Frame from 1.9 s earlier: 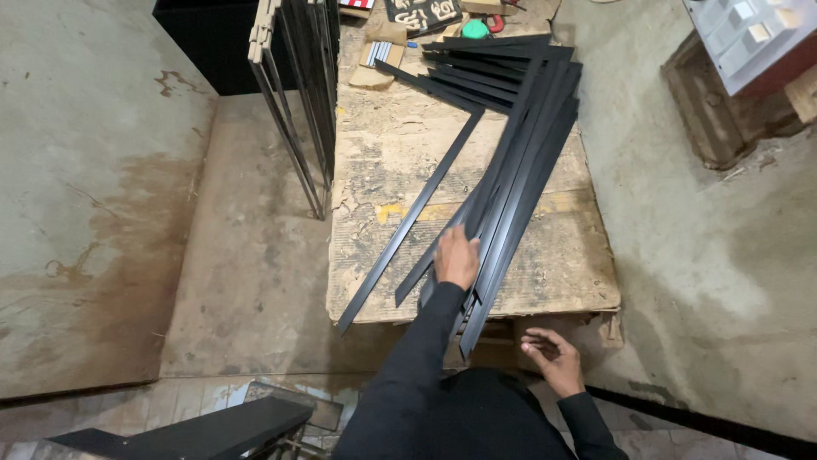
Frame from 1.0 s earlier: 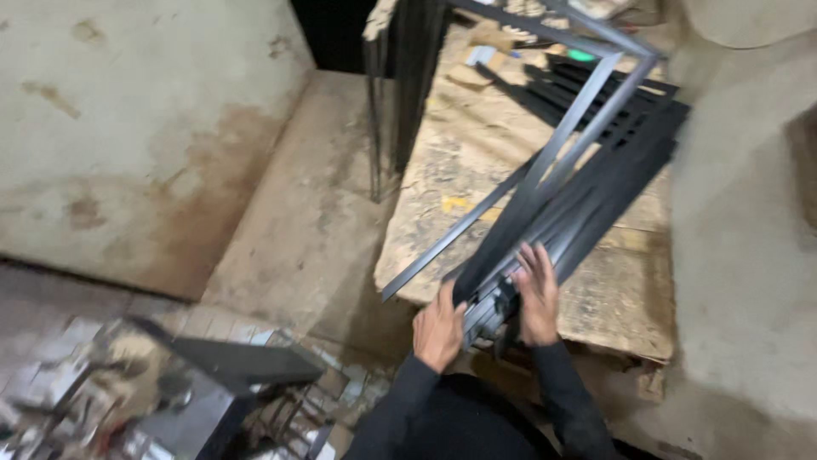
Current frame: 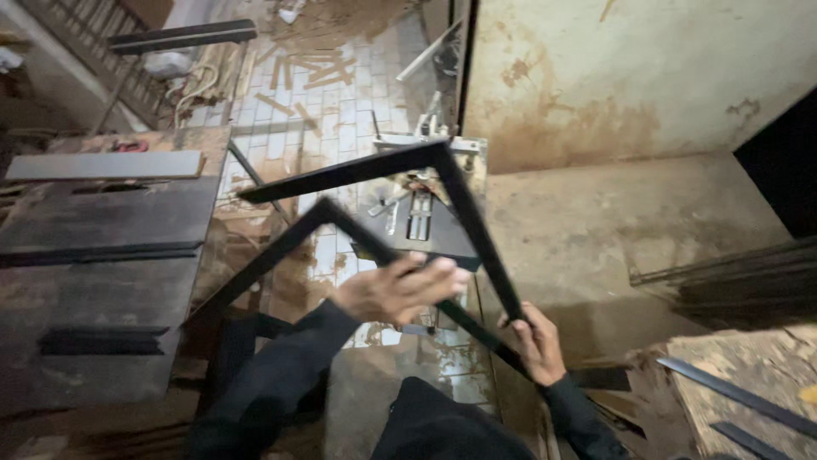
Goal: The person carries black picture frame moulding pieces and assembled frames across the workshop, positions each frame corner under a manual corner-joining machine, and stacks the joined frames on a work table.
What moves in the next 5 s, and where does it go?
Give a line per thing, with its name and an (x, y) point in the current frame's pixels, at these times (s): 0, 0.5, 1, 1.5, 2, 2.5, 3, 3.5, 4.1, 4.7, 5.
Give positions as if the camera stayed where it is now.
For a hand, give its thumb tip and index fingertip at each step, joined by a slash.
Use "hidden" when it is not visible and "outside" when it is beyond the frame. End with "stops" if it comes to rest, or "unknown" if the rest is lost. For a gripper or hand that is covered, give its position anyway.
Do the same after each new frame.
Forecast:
black picture frame (two L-shaped halves): (402, 224) (337, 311) (361, 351) (373, 342) (377, 352) (376, 352) (384, 334) (241, 379) (362, 336) (372, 349) (373, 352)
left hand: (434, 280)/(458, 274) (191, 374)/(197, 347) (292, 335)/(294, 311) (312, 324)/(313, 300) (373, 291)/(375, 272) (320, 356)/(287, 331) outside outside (328, 288)/(329, 263) (371, 284)/(371, 262) (369, 292)/(370, 270)
right hand: (516, 322)/(509, 318) (500, 291)/(507, 278) (514, 324)/(525, 320) (524, 292)/(534, 288) (523, 304)/(527, 298) (526, 302)/(525, 294) (521, 276)/(548, 272) (321, 296)/(330, 281) (509, 315)/(530, 295) (517, 290)/(523, 286) (518, 298)/(523, 296)

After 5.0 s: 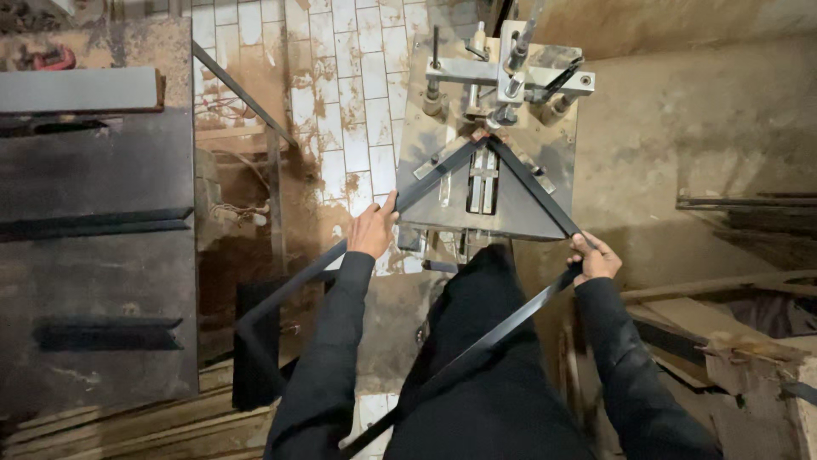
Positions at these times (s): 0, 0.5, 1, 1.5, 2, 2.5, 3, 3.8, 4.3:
black picture frame (two L-shaped halves): (408, 291) (413, 300) (417, 295) (397, 349) (349, 346) (301, 327) hidden hidden hidden
left hand: (395, 215)/(395, 188) (400, 227)/(398, 199) (346, 266)/(341, 232) (329, 395)/(323, 373) (341, 372)/(334, 356) (299, 347)/(287, 331) (580, 345)/(588, 323) outside outside
right hand: (574, 224)/(579, 221) (573, 233)/(579, 228) (583, 240)/(581, 237) (442, 319)/(444, 306) (534, 317)/(543, 299) (604, 375)/(624, 368) (626, 437)/(628, 426) outside outside

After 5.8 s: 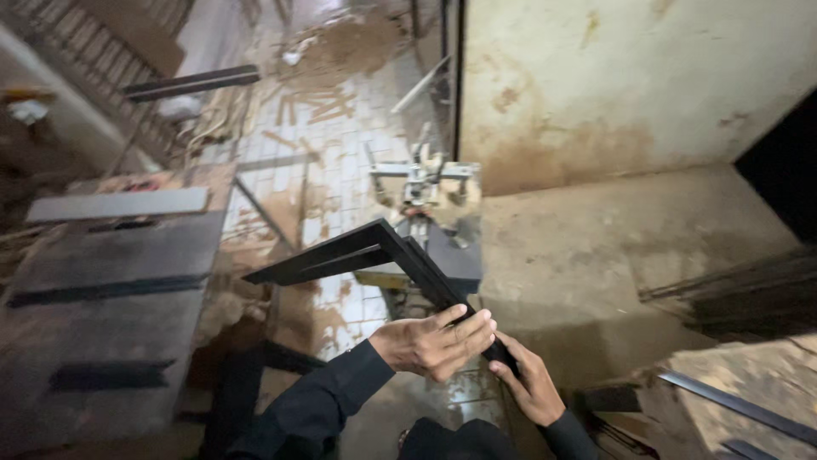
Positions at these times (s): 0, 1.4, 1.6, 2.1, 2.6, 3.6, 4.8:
black picture frame (two L-shaped halves): (402, 256) (366, 339) (366, 337) (369, 335) (366, 335) (247, 370) (371, 346)
left hand: (470, 349)/(491, 329) (321, 313)/(321, 296) (323, 310)/(323, 292) (367, 280)/(369, 263) (314, 335)/(290, 315) outside (359, 294)/(359, 276)
right hand: (491, 362)/(493, 329) (503, 293)/(513, 290) (503, 282)/(511, 279) (499, 286)/(500, 283) (498, 282)/(497, 280) (319, 295)/(331, 276) (503, 284)/(511, 282)

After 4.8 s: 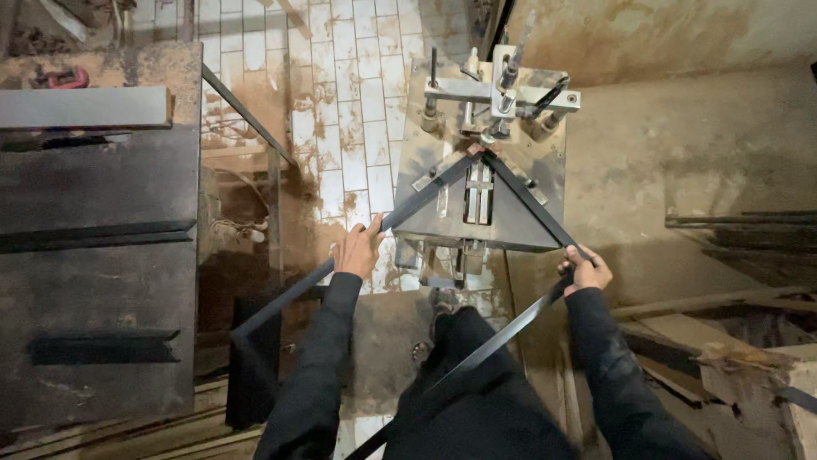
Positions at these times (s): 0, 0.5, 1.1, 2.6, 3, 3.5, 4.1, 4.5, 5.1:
black picture frame (two L-shaped halves): (406, 304) (409, 305) (401, 313) (296, 345) hidden hidden hidden hidden hidden
black picture frame (two L-shaped halves): hidden hidden hidden hidden hidden outside outside outside (606, 247)
left hand: (384, 235)/(382, 212) (389, 237)/(389, 215) (358, 258)/(359, 234) (295, 348)/(283, 339) (430, 330)/(416, 310) outside outside outside (708, 397)/(768, 392)
right hand: (568, 234)/(577, 230) (566, 242)/(572, 241) (557, 242)/(552, 245) (566, 399)/(572, 372) (585, 428)/(589, 403) outside outside outside (671, 389)/(693, 356)

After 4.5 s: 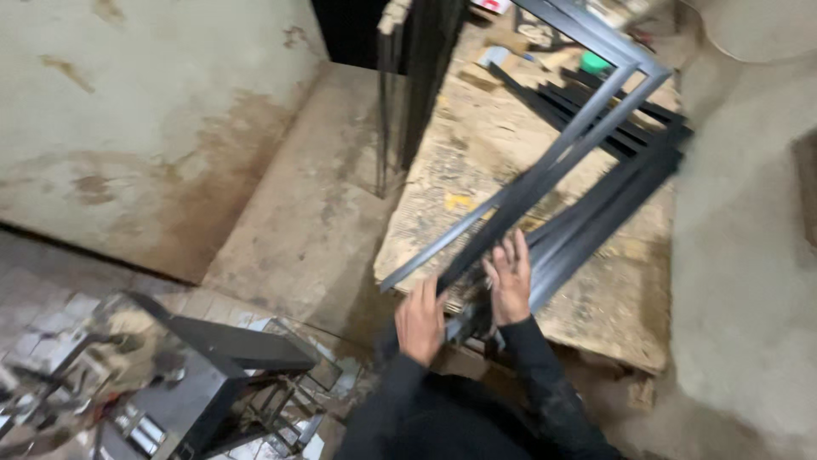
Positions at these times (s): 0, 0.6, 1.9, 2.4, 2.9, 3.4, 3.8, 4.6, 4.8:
black picture frame (two L-shaped halves): (555, 160) (90, 451) outside outside outside outside outside outside outside
left hand: (444, 298)/(434, 274) (244, 428)/(248, 391) outside outside outside outside outside outside outside
right hand: (498, 253)/(516, 231) (298, 403)/(277, 377) (262, 383)/(267, 366) (261, 363)/(265, 350) (249, 352)/(251, 342) (249, 355)/(252, 346) (249, 352)/(250, 342) outside/(117, 447) outside

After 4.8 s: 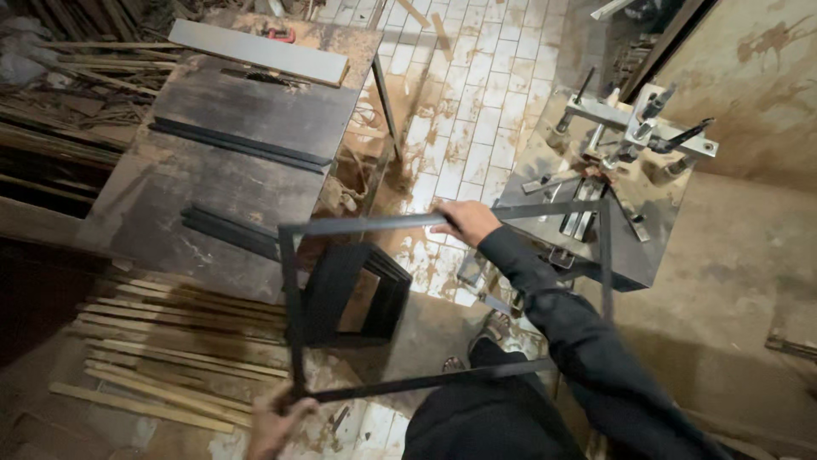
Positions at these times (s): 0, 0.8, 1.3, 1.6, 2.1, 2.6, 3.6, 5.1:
black picture frame (two L-shaped halves): (447, 296) (466, 303) (483, 302) (481, 306) (483, 309) (478, 310) (405, 338) hidden
left hand: (316, 397)/(310, 380) (468, 234)/(477, 209) (495, 224)/(501, 203) (491, 231)/(500, 208) (492, 240)/(492, 204) (434, 253)/(446, 231) (395, 353)/(391, 343) outside
right hand: (429, 232)/(432, 212) (631, 321)/(649, 315) (659, 286)/(667, 286) (655, 295)/(659, 296) (652, 306)/(659, 305) (648, 296)/(645, 299) (542, 351)/(538, 332) outside

